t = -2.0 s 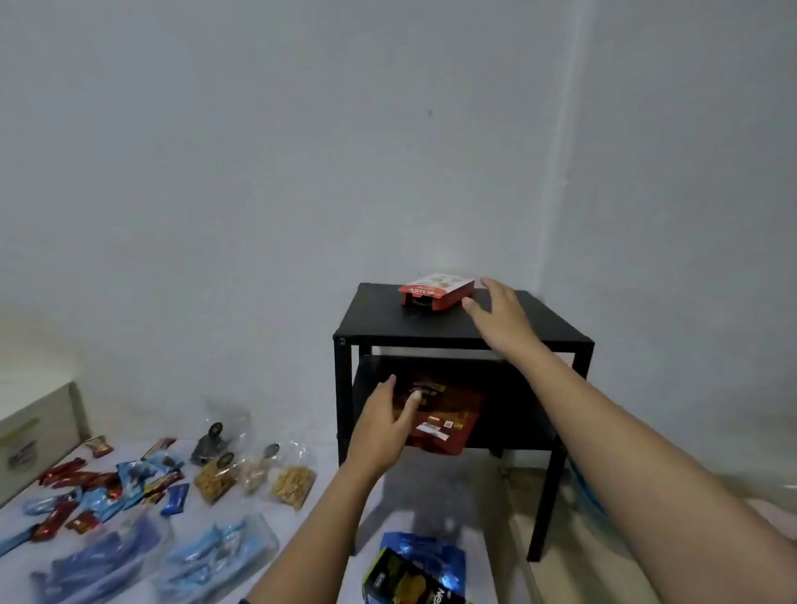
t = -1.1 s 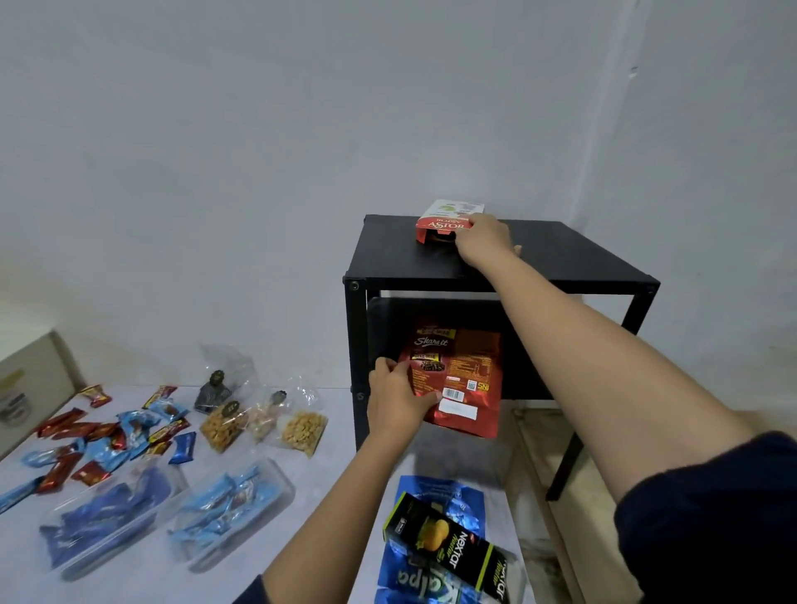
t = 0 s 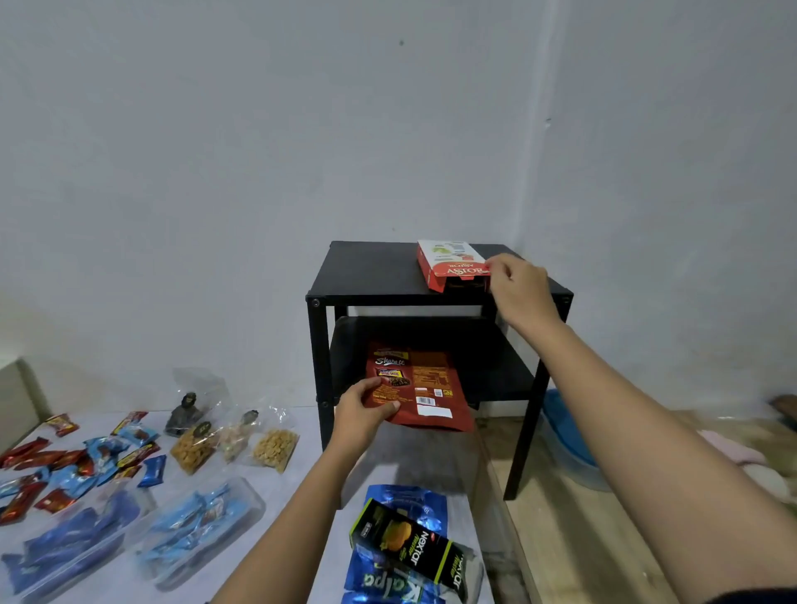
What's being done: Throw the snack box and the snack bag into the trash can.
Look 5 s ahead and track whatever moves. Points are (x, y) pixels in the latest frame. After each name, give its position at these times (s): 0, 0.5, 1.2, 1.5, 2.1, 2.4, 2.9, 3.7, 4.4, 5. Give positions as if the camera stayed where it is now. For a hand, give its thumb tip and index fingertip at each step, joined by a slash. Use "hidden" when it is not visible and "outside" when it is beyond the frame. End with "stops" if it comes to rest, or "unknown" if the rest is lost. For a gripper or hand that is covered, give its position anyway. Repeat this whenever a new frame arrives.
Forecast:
red and white snack box: (452, 264) (446, 262) (444, 264) (363, 291) outside hidden hidden hidden hidden hidden
red snack pouch: (417, 387) (410, 390) (409, 402) (341, 447) outside hidden hidden hidden hidden hidden
left hand: (397, 403)/(382, 378) (391, 407)/(375, 381) (388, 425)/(375, 390) (302, 480)/(284, 437) outside unknown
right hand: (497, 259)/(483, 267) (435, 260)/(466, 259) (446, 292)/(475, 246) (368, 336)/(400, 269) outside unknown

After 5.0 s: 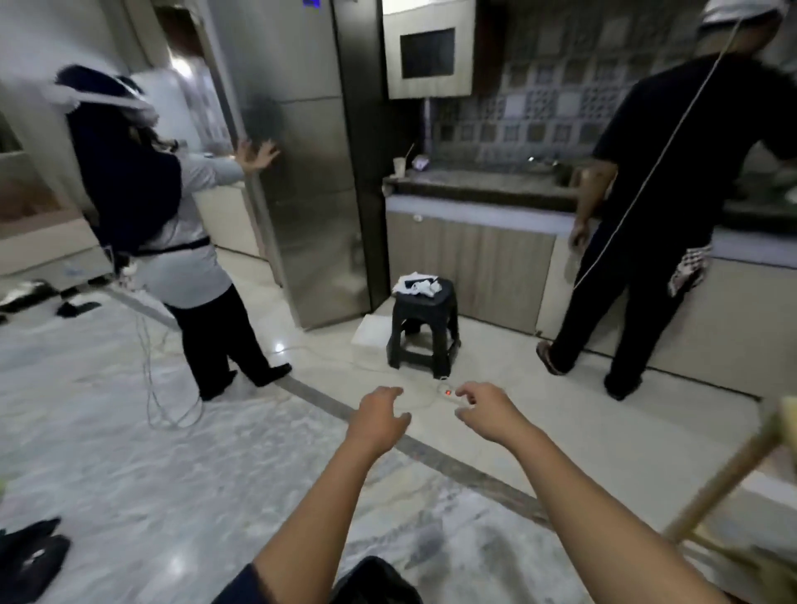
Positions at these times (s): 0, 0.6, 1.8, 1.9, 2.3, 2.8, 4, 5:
left hand: (409, 411)/(399, 386) (627, 559)/(637, 499) unknown
right hand: (456, 410)/(455, 395) outside unknown

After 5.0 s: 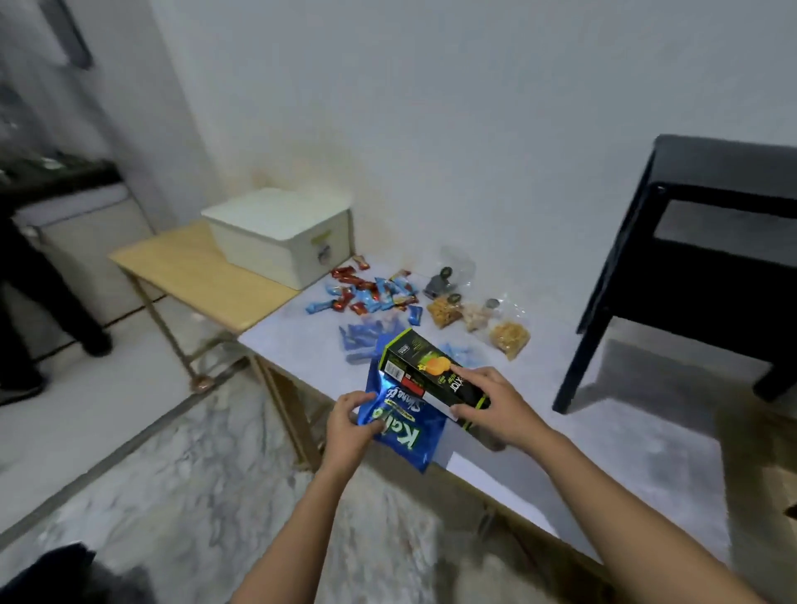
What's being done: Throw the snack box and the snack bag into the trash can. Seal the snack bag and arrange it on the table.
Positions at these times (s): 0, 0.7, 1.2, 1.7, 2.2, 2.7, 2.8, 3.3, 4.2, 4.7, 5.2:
black Nextar snack box: (440, 386) (71, 424) outside (15, 568) (9, 599) hidden hidden hidden hidden hidden hidden
blue Kalpa snack pouch: (405, 405) outside outside outside outside hidden hidden hidden hidden hidden hidden
left hand: (382, 423)/(379, 401) outside outside outside outside outside outside outside (218, 253)/(224, 236) (377, 246)/(381, 230) (418, 244)/(417, 236)
right hand: (450, 406)/(449, 365) (70, 428)/(59, 398) outside (6, 568)/(11, 555) outside/(3, 583) outside outside outside (276, 279)/(293, 264) (429, 271)/(445, 261) (463, 262)/(472, 253)

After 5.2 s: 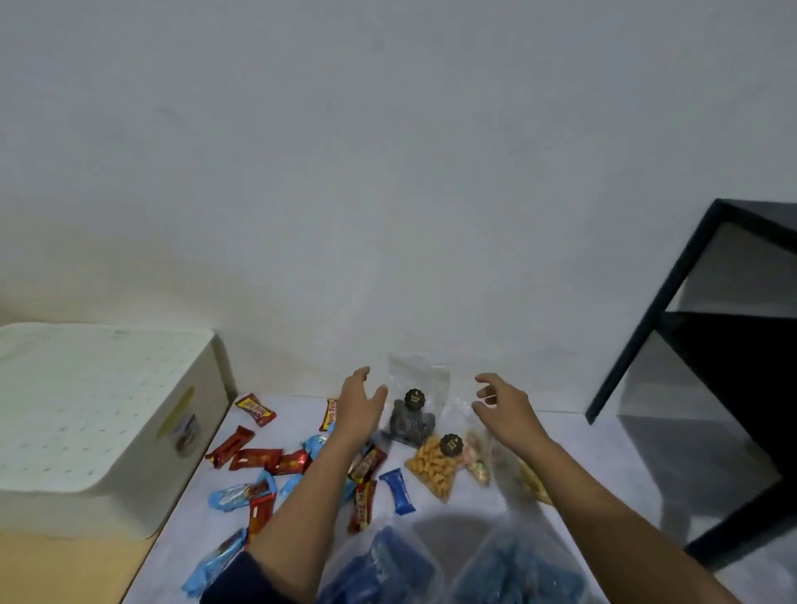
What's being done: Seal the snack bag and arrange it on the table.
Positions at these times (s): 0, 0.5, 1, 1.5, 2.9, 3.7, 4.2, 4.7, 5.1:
clear zip bag of dark cookies: (415, 406) (412, 405) (413, 383) (426, 339) (435, 363) (424, 366) (435, 371) (433, 364) (428, 375)
left hand: (384, 386)/(368, 367) (392, 377)/(381, 368) (382, 351)/(390, 353) (397, 293)/(404, 295) (424, 309)/(433, 313) (420, 315)/(422, 317) (412, 322)/(413, 322) (409, 312)/(415, 316) (422, 319)/(429, 323)
right hand: (476, 405)/(475, 381) (441, 377)/(439, 370) (443, 358)/(440, 355) (465, 307)/(466, 307) (446, 310)/(447, 321) (452, 322)/(453, 325) (462, 330)/(462, 331) (474, 321)/(474, 322) (465, 335)/(466, 336)

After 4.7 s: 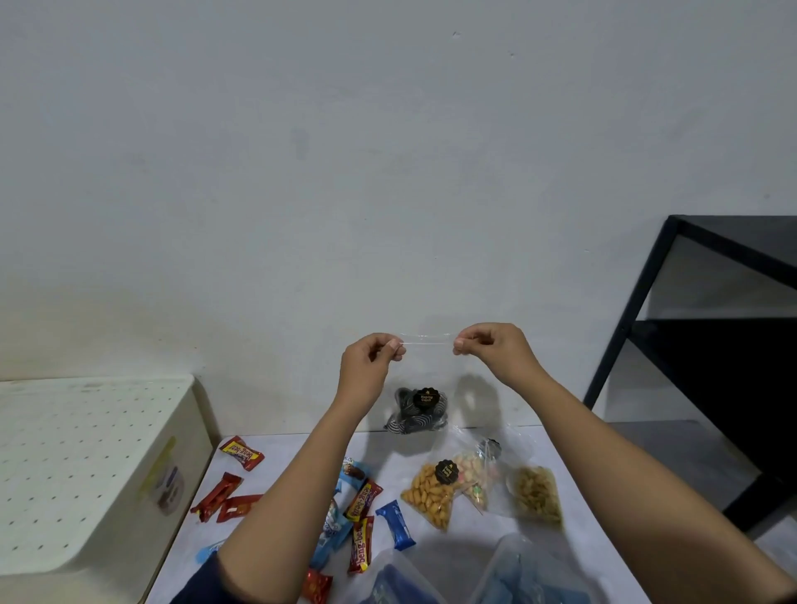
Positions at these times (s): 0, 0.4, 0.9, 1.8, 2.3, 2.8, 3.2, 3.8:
clear zip bag of dark cookies: (421, 392) (417, 404) (410, 408) (404, 420) (388, 418) (413, 438) (408, 445) (416, 440)
left hand: (393, 342)/(399, 346) (406, 348)/(414, 351) (406, 359)/(413, 364) (392, 364)/(399, 366) (394, 369)/(400, 372) (390, 378)/(383, 396) (400, 407)/(408, 419) (404, 404)/(414, 409)
right hand: (458, 346)/(458, 347) (450, 361)/(452, 362) (439, 370)/(437, 376) (453, 384)/(450, 383) (437, 389)/(433, 391) (422, 399)/(419, 400) (403, 421)/(405, 418) (413, 409)/(414, 411)

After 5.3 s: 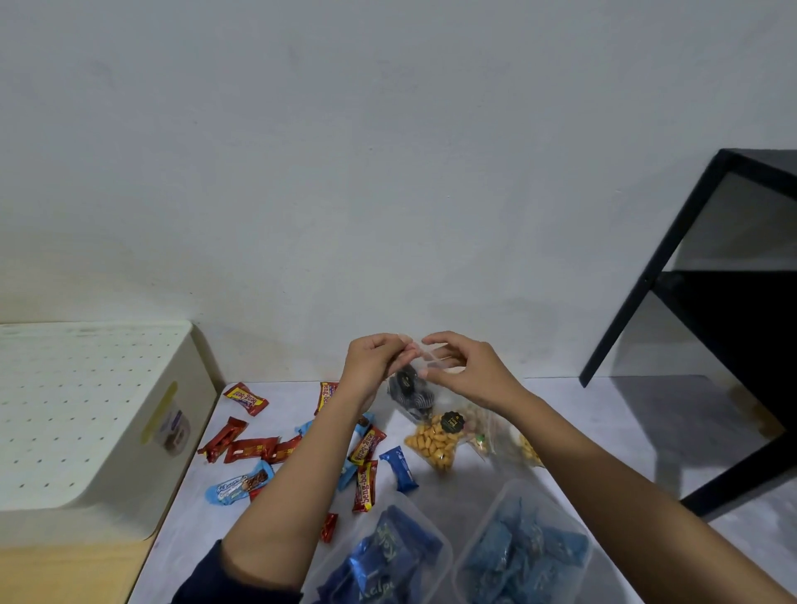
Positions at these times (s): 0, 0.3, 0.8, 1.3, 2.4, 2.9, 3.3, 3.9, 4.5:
clear zip bag of dark cookies: (412, 387) (408, 374) (396, 355) (398, 369) (405, 394) stops
clear zip bag of orange snacks: (437, 440) (437, 440) (437, 440) (437, 440) (439, 442) (451, 385) (442, 366) (420, 363) (425, 371)
left hand: (406, 341)/(415, 345) (402, 341)/(384, 319) (418, 383)/(364, 325) (409, 397)/(368, 347) (452, 379)/(453, 382) (435, 339)/(438, 338) (420, 312)/(427, 316) (408, 307)/(414, 312) (417, 315)/(421, 320)
right hand: (421, 369)/(421, 345) (439, 341)/(421, 326) (423, 327)/(412, 316) (428, 343)/(429, 338) (486, 419)/(489, 418) (490, 361)/(492, 361) (472, 335)/(474, 338) (440, 324)/(441, 330) (438, 323)/(444, 329)

